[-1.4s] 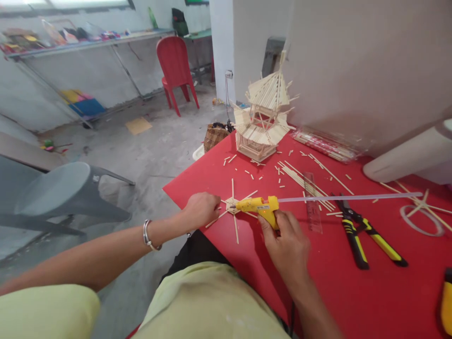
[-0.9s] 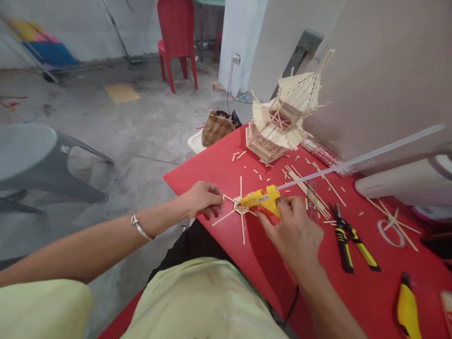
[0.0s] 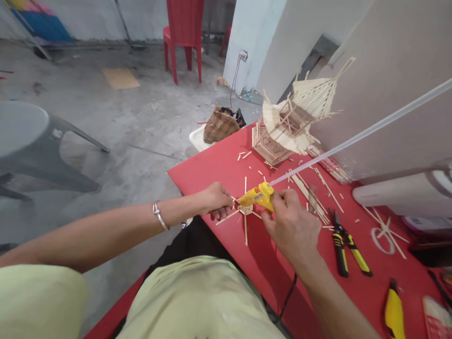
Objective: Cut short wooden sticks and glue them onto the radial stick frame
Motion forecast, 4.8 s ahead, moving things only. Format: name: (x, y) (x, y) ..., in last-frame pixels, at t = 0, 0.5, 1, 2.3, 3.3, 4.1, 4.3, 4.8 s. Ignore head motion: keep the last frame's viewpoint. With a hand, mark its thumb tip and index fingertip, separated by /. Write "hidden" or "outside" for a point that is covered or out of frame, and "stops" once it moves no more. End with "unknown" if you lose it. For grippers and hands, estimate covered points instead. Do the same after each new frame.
yellow hot glue gun: (258, 195) (260, 195) (285, 203) (296, 213) stops
left hand: (233, 207)/(232, 211) (236, 207)/(233, 211) (240, 207)/(236, 210) (241, 204)/(237, 210) stops
right hand: (270, 206)/(274, 198) (272, 206)/(275, 198) (281, 213)/(293, 211) (263, 223)/(261, 226) (251, 222)/(254, 231) stops

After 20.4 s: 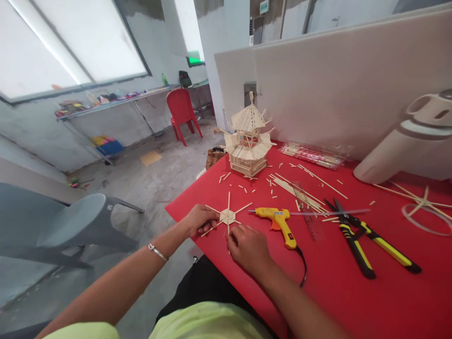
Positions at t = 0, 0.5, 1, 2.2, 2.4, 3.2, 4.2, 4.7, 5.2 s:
left hand: (221, 216)/(217, 222) (222, 215)/(216, 221) (222, 213)/(217, 219) (221, 214)/(217, 220) (222, 214)/(218, 220) (222, 214)/(218, 220) (222, 213)/(217, 220) (221, 210)/(212, 221) (217, 183)/(217, 186)
right hand: (231, 234)/(234, 239) (231, 232)/(233, 240) (231, 234)/(228, 231) (230, 234)/(228, 233) (230, 233)/(228, 233) (230, 233)/(229, 234) (229, 234)/(228, 232) (228, 231)/(228, 228) (228, 230)/(228, 226)

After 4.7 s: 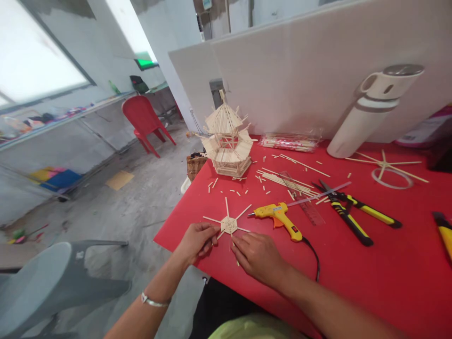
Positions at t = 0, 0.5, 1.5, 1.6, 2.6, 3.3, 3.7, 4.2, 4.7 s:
short wooden stick: (209, 188) (209, 188) (213, 195) (215, 203) (222, 227) (218, 205) (221, 192) (217, 193) (217, 193)
left hand: (222, 227)/(215, 241) (208, 196)/(209, 199) (209, 199)/(212, 198) (212, 205)/(213, 205) (223, 229)/(219, 227) (217, 208)/(216, 208) (219, 194)/(220, 194) (220, 225)/(214, 236) (218, 220)/(215, 231)

